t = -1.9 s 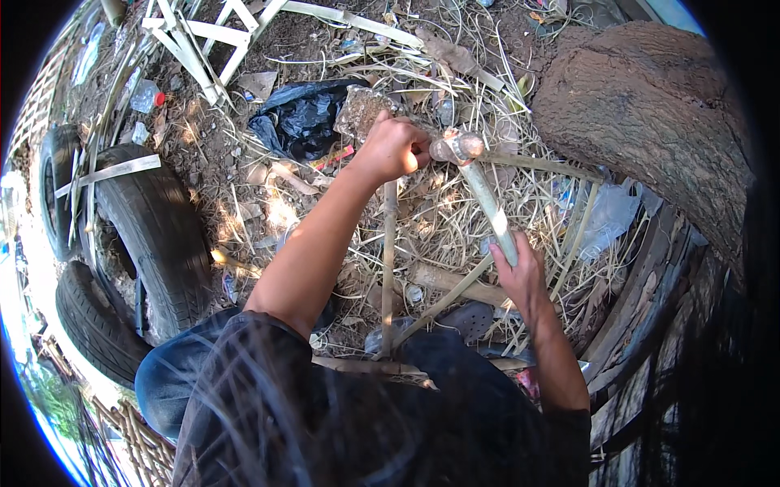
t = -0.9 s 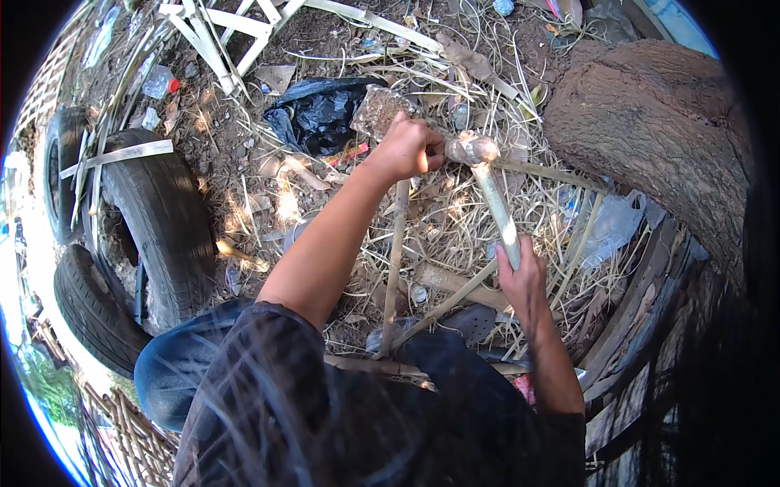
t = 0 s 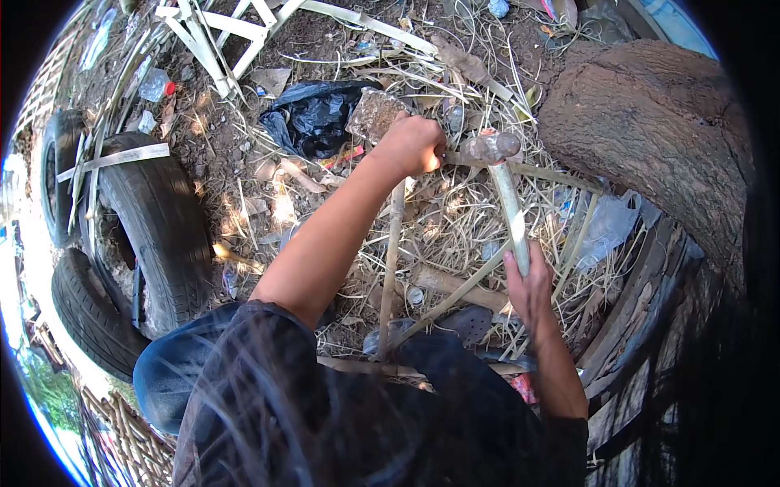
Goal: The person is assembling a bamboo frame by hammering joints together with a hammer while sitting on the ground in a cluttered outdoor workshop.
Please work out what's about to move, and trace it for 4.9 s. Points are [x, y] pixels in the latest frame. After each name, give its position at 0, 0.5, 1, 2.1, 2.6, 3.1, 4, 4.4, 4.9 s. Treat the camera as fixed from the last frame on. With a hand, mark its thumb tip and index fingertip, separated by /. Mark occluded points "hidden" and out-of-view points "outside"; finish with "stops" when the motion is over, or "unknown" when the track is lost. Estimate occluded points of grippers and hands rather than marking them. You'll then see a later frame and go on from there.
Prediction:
hammer with bamboo handle: [509, 203] [535, 253] [498, 345] [530, 337] [558, 398] [394, 348] [173, 242] [171, 244] [153, 237]
left hand: [434, 164]/[432, 156] [434, 164]/[433, 158] [219, 114]/[203, 116] [205, 345]/[193, 327] [388, 314]/[379, 279] [323, 273]/[312, 240] [233, 250]/[219, 219] [226, 249]/[210, 217] [203, 249]/[185, 216]
right hand: [508, 253]/[519, 247] [531, 306]/[541, 300] [540, 383]/[551, 374] [539, 363]/[546, 352] [475, 419]/[534, 385] outside/[468, 465] [407, 352]/[411, 355] [399, 372]/[377, 362] [423, 392]/[394, 380]

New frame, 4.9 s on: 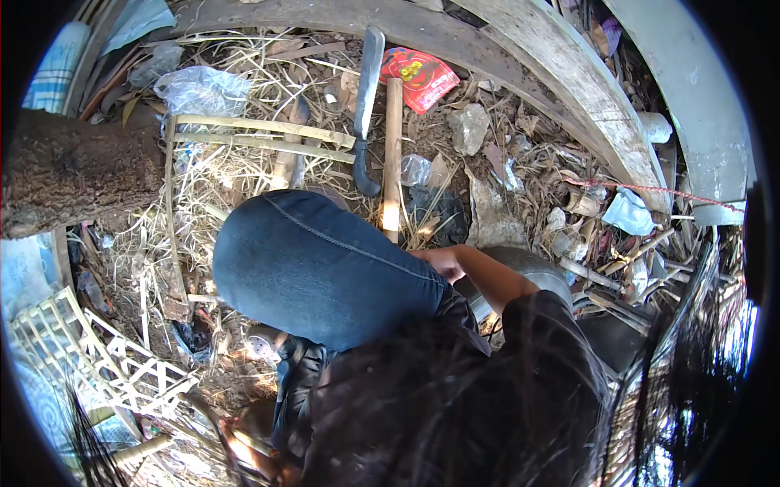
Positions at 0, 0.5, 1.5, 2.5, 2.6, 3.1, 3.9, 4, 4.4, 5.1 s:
hammer with bamboo handle: [219, 436] [222, 437] [220, 437] [223, 413] [224, 413] [226, 365] [218, 257] [223, 273] [231, 289] [235, 283]
left hand: [228, 415]/[220, 418] [226, 440]/[219, 446] [236, 443]/[232, 454] [240, 416]/[225, 421] [241, 416]/[226, 422] [244, 367]/[238, 378] [234, 328]/[243, 318] [248, 318]/[244, 307] [261, 316]/[249, 308] [267, 313]/[255, 311]
right hand: [400, 253]/[397, 275] [388, 217]/[395, 211] [191, 194]/[146, 164] [243, 292]/[211, 258] [244, 292]/[212, 259] [245, 358]/[230, 333] [217, 271]/[217, 261] [224, 288]/[224, 277] [243, 313]/[241, 294] [255, 307]/[244, 286]

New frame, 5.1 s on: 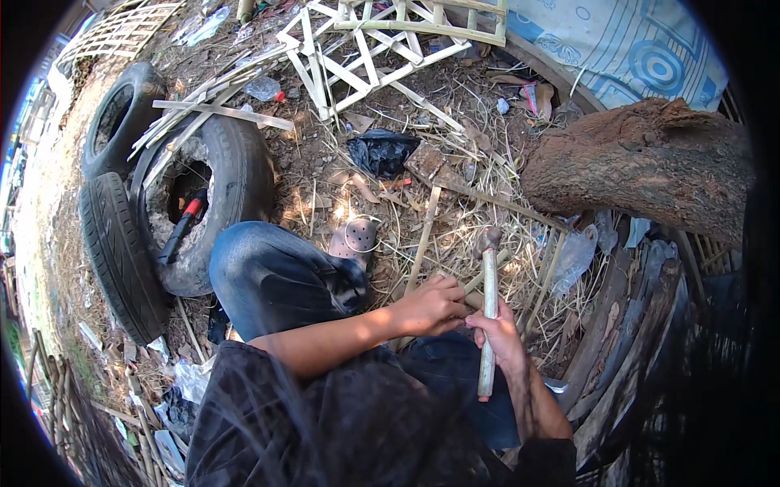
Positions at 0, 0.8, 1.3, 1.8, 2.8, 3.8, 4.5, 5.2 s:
hammer with bamboo handle: [490, 307] [481, 306] [494, 306] [501, 312] [514, 296] [465, 233] stops
left hand: [458, 324]/[464, 315] [450, 326]/[457, 317] [439, 295]/[439, 289] [430, 285]/[429, 279] [445, 194]/[445, 189] stops
right hand: [467, 317]/[478, 305] [458, 320]/[467, 305] [472, 309]/[481, 304] [481, 312]/[491, 308] [497, 313]/[501, 300] [455, 236]/[458, 238] [458, 238]/[461, 239] [461, 240]/[464, 240]

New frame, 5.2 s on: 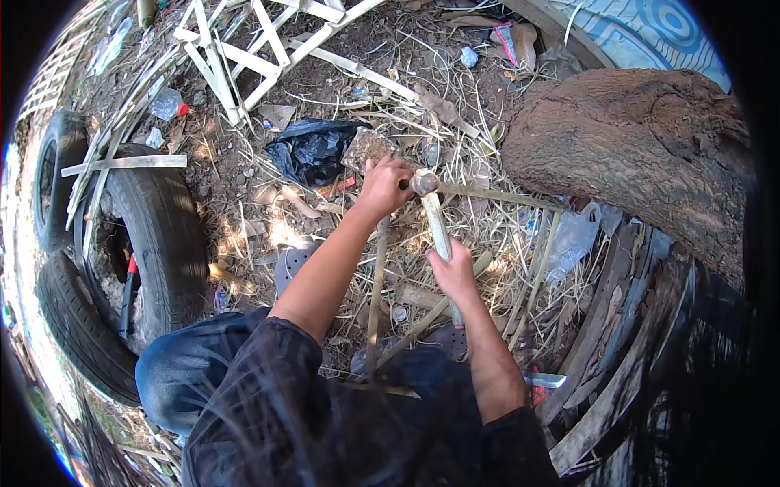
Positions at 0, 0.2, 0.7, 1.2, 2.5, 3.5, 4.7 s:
hammer with bamboo handle: [440, 237] [438, 238] [448, 246] [452, 242] [438, 203] [437, 226] [431, 231]
partly built bamboo frame: [485, 194] [485, 194] [489, 198] [482, 200] [477, 195] [473, 205] [476, 210]
brown brick: [373, 151] [373, 151] [373, 151] [373, 151] [389, 167] [410, 189] [411, 172]
left hand: [410, 190]/[409, 182] [410, 191]/[407, 184] [404, 191]/[403, 187] [388, 193]/[394, 189] [352, 147]/[345, 154] [358, 207]/[369, 210] [375, 185]/[368, 190]
right hand: [429, 251]/[434, 249] [427, 251]/[432, 249] [436, 251]/[439, 249] [437, 248]/[438, 246] [422, 191]/[429, 198] [429, 199]/[439, 205] [420, 211]/[431, 207]

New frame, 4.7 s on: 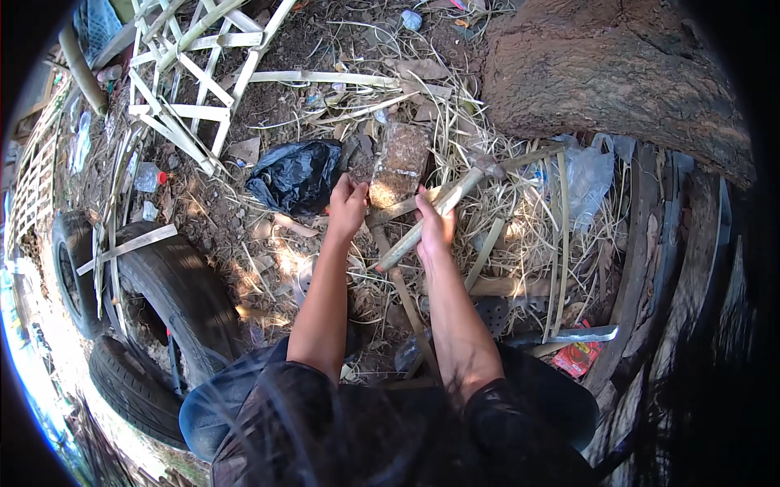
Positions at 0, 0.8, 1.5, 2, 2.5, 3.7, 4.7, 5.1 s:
hammer with bamboo handle: [436, 213] [430, 212] [460, 226] [466, 227] [441, 249] stops
left hand: [364, 184]/[358, 192] [350, 187]/[347, 194] [392, 211]/[386, 211] [396, 207]/[389, 206] [394, 209]/[389, 206] [396, 211]/[391, 205] [398, 210]/[393, 201] [397, 210]/[392, 198]
right hand: [417, 196]/[429, 188] [412, 192]/[425, 186] [434, 215]/[442, 212] [444, 230]/[449, 235] [431, 267]/[438, 268] [435, 266]/[438, 263] [438, 263]/[440, 256] [440, 265]/[442, 259]

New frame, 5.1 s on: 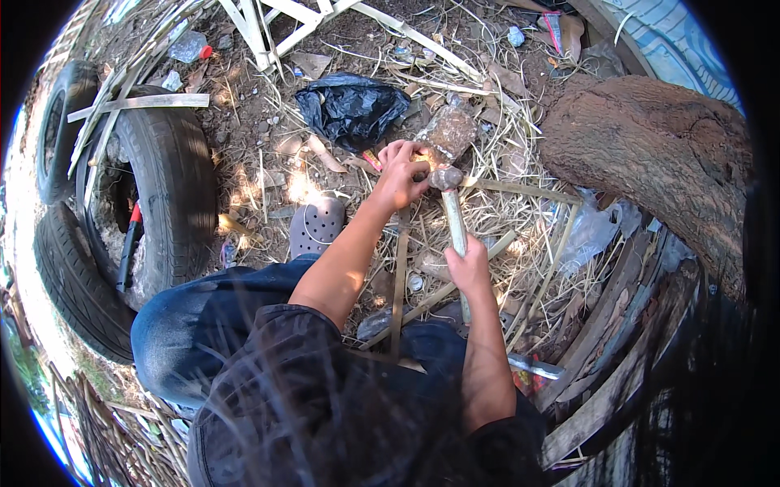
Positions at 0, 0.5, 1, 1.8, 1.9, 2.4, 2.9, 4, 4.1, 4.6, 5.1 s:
hammer with bamboo handle: [458, 234] [464, 230] [464, 230] [466, 233] [466, 232] [468, 235] [468, 234] [469, 230] stops

